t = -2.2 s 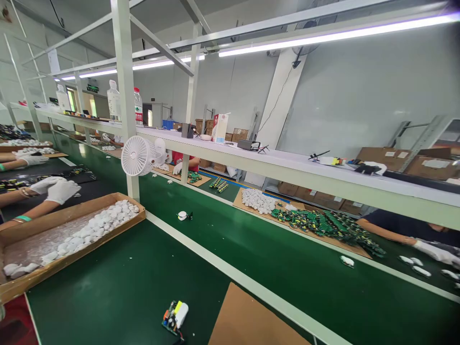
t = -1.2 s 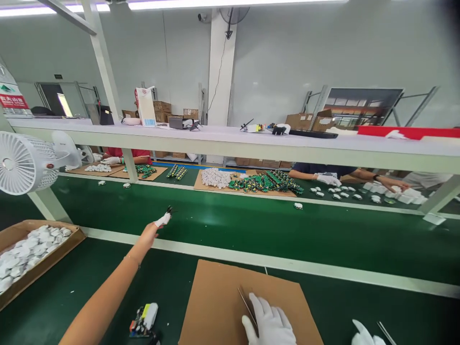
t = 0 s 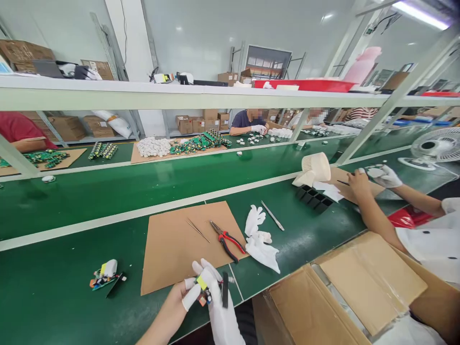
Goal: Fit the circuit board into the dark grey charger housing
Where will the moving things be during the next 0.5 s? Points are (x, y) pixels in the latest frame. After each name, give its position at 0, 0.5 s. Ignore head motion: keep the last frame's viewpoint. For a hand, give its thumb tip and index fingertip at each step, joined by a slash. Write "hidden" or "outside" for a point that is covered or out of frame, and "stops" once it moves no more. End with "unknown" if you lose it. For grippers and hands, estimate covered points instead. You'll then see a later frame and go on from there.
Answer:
circuit board with yellow transformer and wired plug cap: (206, 287) (210, 275)
left hand: (205, 286)/(201, 302) (195, 301)/(204, 317)
right hand: (210, 280)/(202, 263) (222, 270)/(205, 258)

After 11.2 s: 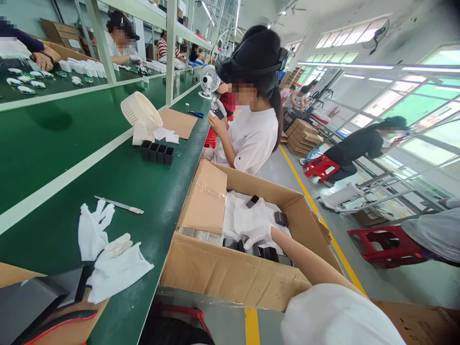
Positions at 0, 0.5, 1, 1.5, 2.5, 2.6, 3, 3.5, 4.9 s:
dark grey charger housing: hidden hidden (181, 211) (91, 293) hidden hidden hidden hidden hidden

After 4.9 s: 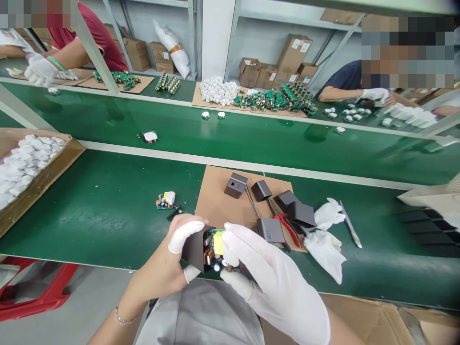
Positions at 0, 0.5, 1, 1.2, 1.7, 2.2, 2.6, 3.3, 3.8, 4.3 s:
dark grey charger housing: (195, 249) (195, 252) (202, 253) (203, 253) (203, 251) (207, 255) (211, 251) (196, 204) (196, 200) (158, 162)
left hand: (200, 257)/(207, 226) (202, 260)/(208, 229) (206, 260)/(213, 231) (206, 261)/(215, 230) (204, 259)/(214, 230) (215, 267)/(216, 235) (222, 268)/(217, 231) (178, 193)/(188, 182) (180, 188)/(197, 187) (163, 161)/(152, 146)
right hand: (233, 264)/(223, 238) (235, 268)/(223, 245) (243, 264)/(230, 248) (240, 264)/(227, 249) (231, 260)/(220, 248) (244, 270)/(223, 214) (226, 251)/(208, 229) (254, 213)/(223, 202) (245, 216)/(215, 212) (225, 257)/(222, 237)

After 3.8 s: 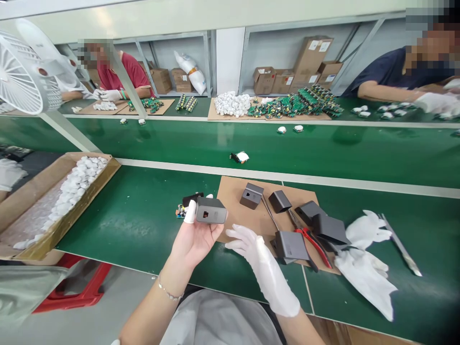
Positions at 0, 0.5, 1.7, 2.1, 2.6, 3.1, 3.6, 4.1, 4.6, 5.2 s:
circuit board with yellow transformer and wired plug cap: hidden hidden hidden hidden hidden hidden (240, 224) (236, 236) (235, 240) (236, 242)
dark grey charger housing: (211, 211) (177, 175) (173, 183) (175, 180) (196, 177) (216, 190) (236, 238) (232, 243) stops
left hand: (196, 200)/(211, 198) (182, 174)/(173, 162) (177, 182)/(173, 174) (176, 181)/(171, 171) (184, 170)/(196, 169) (202, 180)/(218, 179) (244, 254)/(239, 205) (246, 258)/(230, 218) (233, 255)/(242, 223) (240, 251)/(239, 222)
right hand: (260, 228)/(230, 223) (241, 270)/(237, 249) (242, 267)/(237, 249) (240, 266)/(236, 249) (240, 265)/(236, 248) (244, 264)/(241, 246) (245, 256)/(239, 248) (238, 290)/(239, 268) (245, 272)/(226, 267) (254, 256)/(253, 238)

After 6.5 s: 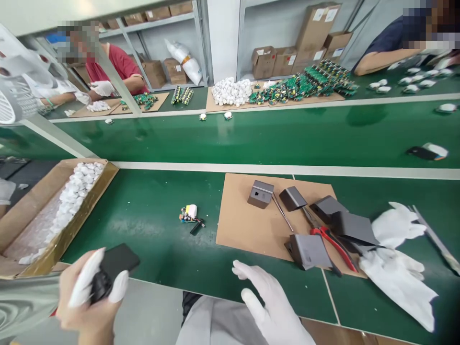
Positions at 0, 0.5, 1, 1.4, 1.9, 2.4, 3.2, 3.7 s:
dark grey charger housing: (115, 265) (146, 260) (198, 250) (258, 261) (265, 263) (269, 268) (263, 275) (263, 273)
left hand: (140, 260)/(122, 243) (158, 253)/(147, 238) (166, 237)/(189, 221) (236, 227)/(260, 224) (238, 227)/(269, 230) (253, 224)/(286, 242) (267, 291)/(273, 252) (258, 285)/(258, 256)
right hand: (246, 295)/(238, 268) (251, 300)/(242, 274) (259, 288)/(253, 261) (274, 279)/(276, 250) (276, 282)/(281, 253) (257, 279)/(288, 298) (253, 274)/(258, 256) (304, 277)/(310, 264)

